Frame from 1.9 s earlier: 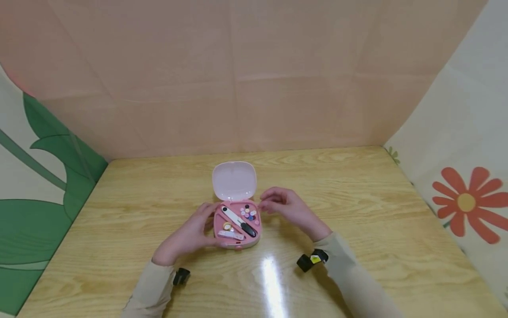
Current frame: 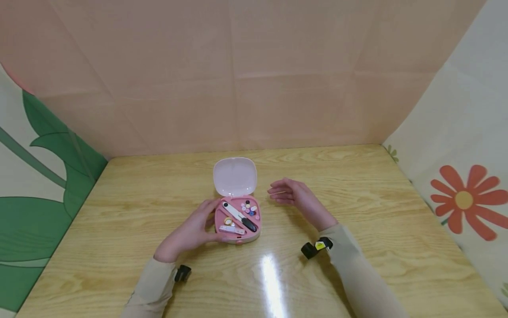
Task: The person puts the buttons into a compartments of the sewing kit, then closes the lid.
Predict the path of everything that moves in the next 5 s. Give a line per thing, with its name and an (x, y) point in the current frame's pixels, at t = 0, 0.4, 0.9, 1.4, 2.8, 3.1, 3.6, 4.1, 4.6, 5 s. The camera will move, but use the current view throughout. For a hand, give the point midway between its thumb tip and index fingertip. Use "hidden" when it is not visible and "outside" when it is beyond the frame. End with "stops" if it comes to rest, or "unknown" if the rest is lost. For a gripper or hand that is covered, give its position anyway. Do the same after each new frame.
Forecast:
right hand: (287, 182) (287, 177) (284, 174) (282, 172) (278, 170) (279, 171) (280, 175) (281, 178) (280, 183) (273, 185)

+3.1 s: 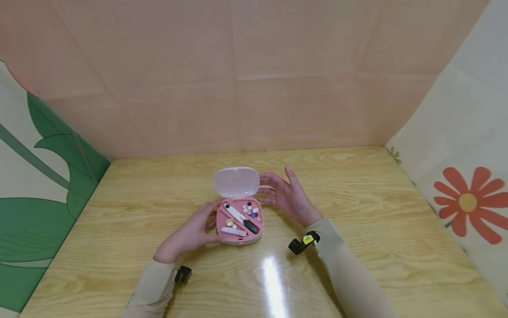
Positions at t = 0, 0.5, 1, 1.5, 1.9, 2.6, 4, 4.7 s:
right hand: (280, 173) (282, 177) (283, 180) (282, 185) (275, 187) (258, 211) (246, 231) unknown

